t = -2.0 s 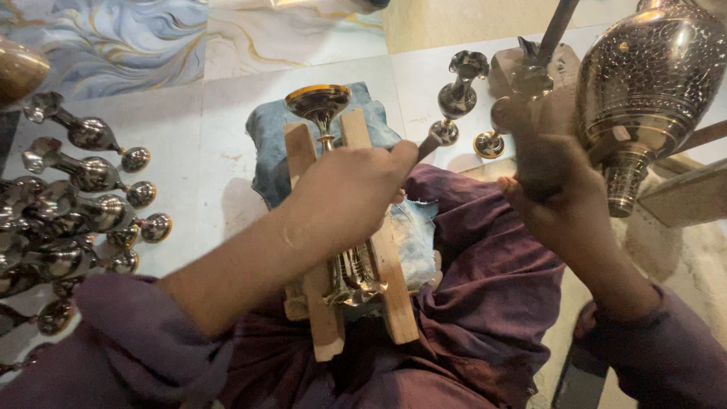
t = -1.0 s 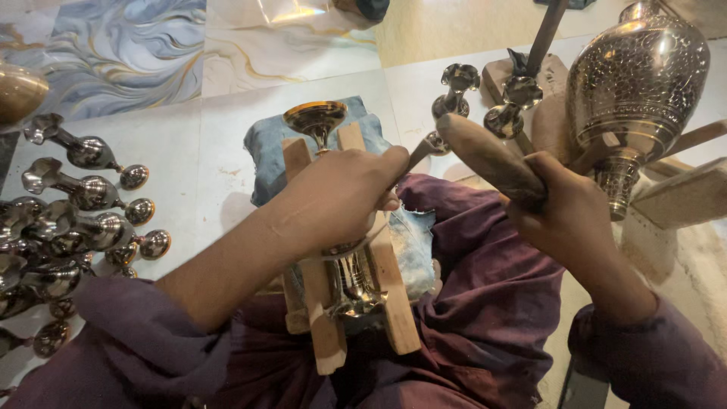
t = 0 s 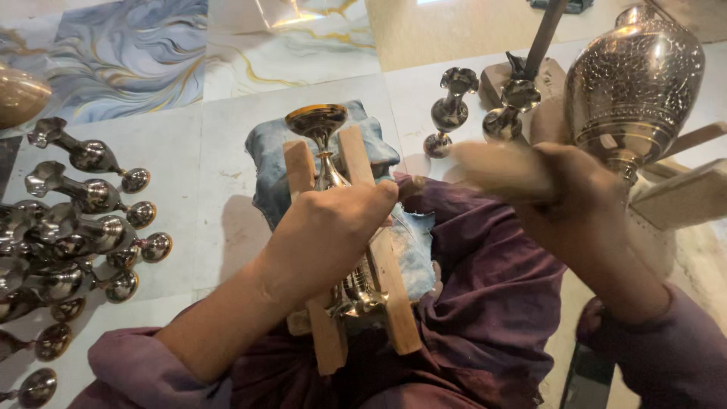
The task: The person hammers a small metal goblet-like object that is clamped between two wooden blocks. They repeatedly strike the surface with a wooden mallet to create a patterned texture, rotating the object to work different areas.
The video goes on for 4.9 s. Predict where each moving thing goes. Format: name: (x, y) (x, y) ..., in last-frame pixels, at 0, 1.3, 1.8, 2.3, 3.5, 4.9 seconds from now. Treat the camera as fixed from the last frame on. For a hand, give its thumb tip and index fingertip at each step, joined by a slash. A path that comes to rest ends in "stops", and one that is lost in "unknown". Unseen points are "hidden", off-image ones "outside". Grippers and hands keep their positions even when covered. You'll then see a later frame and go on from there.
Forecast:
wooden mallet stick: (517, 173) (559, 134) (548, 152) (501, 137) (536, 95) (517, 75)
small metal chisel: (400, 191) (394, 193) (378, 185) (395, 177) (375, 179) (365, 180)
left hand: (382, 216)/(387, 189) (384, 221)/(380, 202) (381, 215)/(377, 179) (383, 211)/(378, 184) (376, 213)/(366, 182) (371, 210)/(372, 170)
right hand: (514, 186)/(534, 152) (513, 159)/(547, 133) (526, 170)/(561, 150) (514, 160)/(533, 128) (509, 155)/(542, 129) (520, 127)/(525, 82)

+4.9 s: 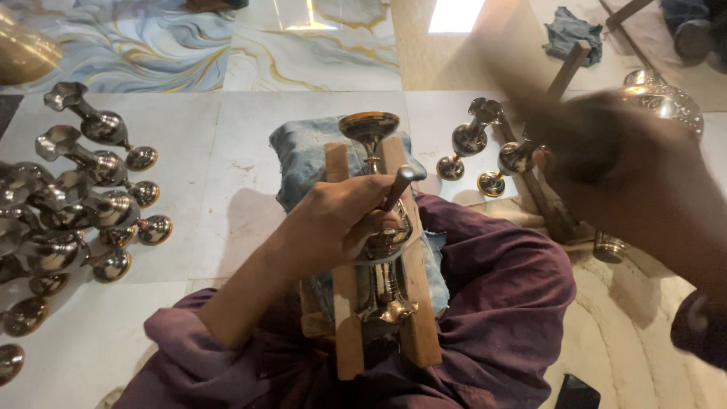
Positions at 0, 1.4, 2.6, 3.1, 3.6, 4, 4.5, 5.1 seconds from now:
wooden mallet stick: (551, 114) (498, 126) (463, 169) (495, 48) (436, 140) (416, 152) (490, 125) (513, 189)
small metal chisel: (395, 191) (376, 186) (367, 223) (366, 194) (349, 212) (350, 216) (382, 237) (425, 218)
left hand: (396, 221)/(405, 182) (386, 214)/(376, 192) (370, 237)/(371, 219) (383, 217)/(374, 192) (367, 219)/(357, 203) (360, 221)/(360, 220) (406, 253)/(385, 237) (398, 243)/(404, 217)
right hand: (547, 162)/(557, 122) (566, 153)/(566, 108) (523, 148)/(528, 117) (528, 126)/(549, 82) (489, 144)/(491, 101) (452, 149)/(452, 104) (533, 205)/(545, 142) (520, 241)/(518, 174)

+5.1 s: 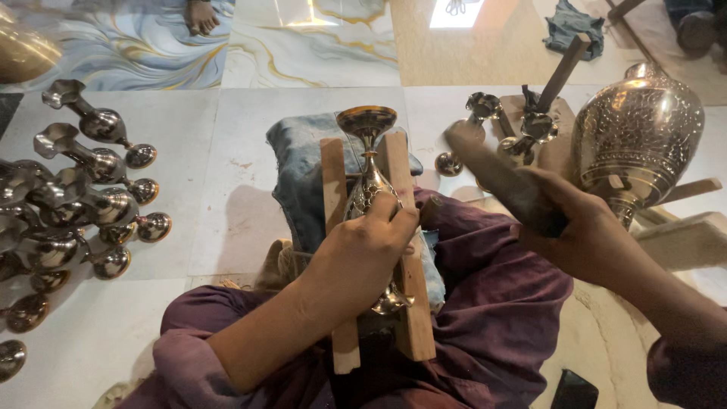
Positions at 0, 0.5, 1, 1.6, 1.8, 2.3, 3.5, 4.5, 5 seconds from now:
wooden mallet stick: (511, 184) (500, 187) (504, 172) (513, 167) (498, 185) (508, 152) (492, 167) (455, 152) (458, 137)
small metal chisel: (423, 214) (431, 206) (417, 213) (417, 215) (418, 220) (396, 219) (389, 229) (369, 217) (365, 223)
left hand: (395, 239)/(401, 213) (397, 241)/(407, 210) (413, 242)/(400, 225) (414, 246)/(406, 224) (412, 246)/(405, 228) (404, 242)/(401, 216) (397, 253)/(391, 227) (383, 244)/(376, 234) (381, 246)/(375, 234)
right hand: (518, 236)/(516, 170) (520, 215)/(515, 170) (536, 210)/(530, 174) (537, 209)/(526, 146) (528, 204)/(518, 161) (532, 183)/(515, 130) (530, 186)/(498, 138) (512, 163)/(447, 127) (503, 146)/(470, 103)

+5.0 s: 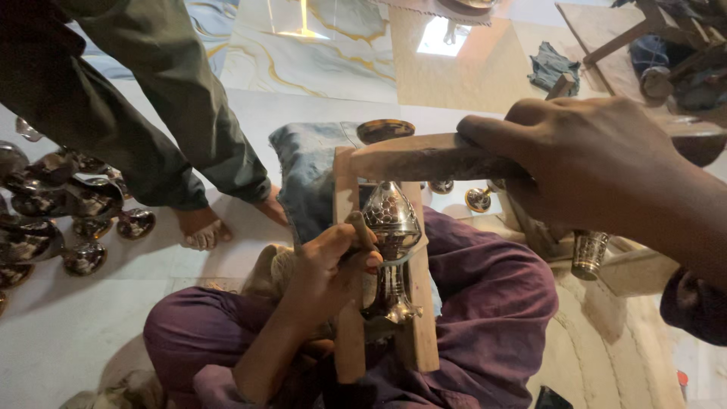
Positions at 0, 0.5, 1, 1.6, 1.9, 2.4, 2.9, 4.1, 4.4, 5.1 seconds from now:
wooden mallet stick: (460, 157) (429, 156) (396, 156) (404, 146) (381, 113) (429, 130) (465, 155) (499, 197) (486, 224) (440, 147)
small metal chisel: (363, 233) (359, 239) (345, 232) (343, 227) (329, 230) (363, 230) (372, 248) (403, 253) (409, 256) (367, 247)
left hand: (377, 257)/(372, 245) (377, 258)/(367, 252) (361, 252)/(356, 242) (363, 248)/(357, 242) (350, 249)/(344, 240) (375, 260)/(371, 245) (398, 279)/(375, 263) (407, 287)/(398, 253) (406, 285)/(410, 256) (391, 275)/(376, 261)
right hand: (502, 168)/(473, 126) (467, 163)/(440, 147) (443, 159)/(379, 128) (436, 151)/(375, 135) (430, 150)/(410, 121) (486, 160)/(488, 131) (505, 191)/(509, 150) (510, 232)/(518, 197) (521, 225)/(516, 199) (480, 192)/(472, 144)

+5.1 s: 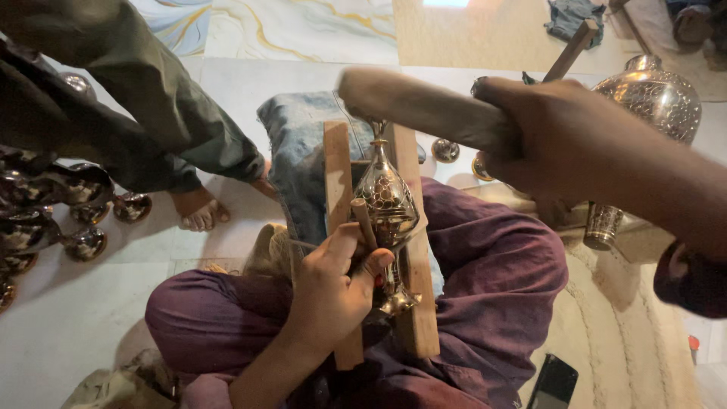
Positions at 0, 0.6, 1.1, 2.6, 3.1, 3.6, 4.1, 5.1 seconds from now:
wooden mallet stick: (443, 114) (450, 129) (515, 178) (450, 304) (507, 248) (565, 186) (546, 189) (583, 177)
small metal chisel: (366, 225) (385, 231) (432, 217) (394, 78) (436, 181) (473, 182) (465, 190) (459, 187)
left hand: (392, 253)/(376, 239) (404, 255)/(387, 241) (413, 258)/(415, 243) (381, 107)/(371, 98) (441, 214)/(426, 184) (418, 205)/(440, 190) (417, 212)/(431, 193) (428, 225)/(430, 200)
right hand: (486, 161)/(478, 109) (513, 149)/(504, 117) (539, 213)/(542, 179) (440, 356)/(419, 313) (478, 283)/(487, 262) (525, 216)/(551, 198) (549, 190)/(585, 183) (569, 188)/(599, 169)

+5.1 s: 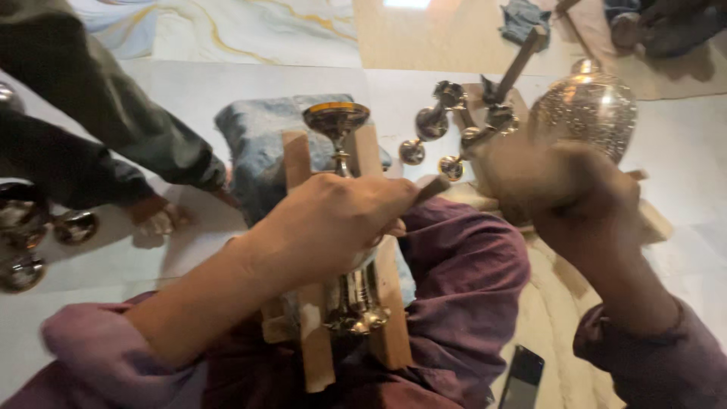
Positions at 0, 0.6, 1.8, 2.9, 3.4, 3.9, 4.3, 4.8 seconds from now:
wooden mallet stick: (540, 176) (518, 208) (509, 169) (443, 149) (450, 101) (429, 125) (384, 159) (394, 102)
small metal chisel: (425, 193) (403, 236) (373, 229) (348, 214) (338, 196) (345, 194) (325, 231) (326, 193)
left hand: (397, 231)/(397, 207) (373, 245)/(388, 221) (374, 245)/(366, 220) (367, 234)/(353, 210) (356, 224)/(341, 208) (358, 225)/(346, 194) (338, 231)/(336, 224) (348, 216)/(332, 201)
right hand: (528, 188)/(553, 169) (515, 192)/(553, 161) (524, 185)/(545, 112) (503, 143)/(492, 97) (516, 126)/(518, 73) (497, 120)/(485, 87) (463, 142)/(447, 91) (486, 125)/(479, 72)

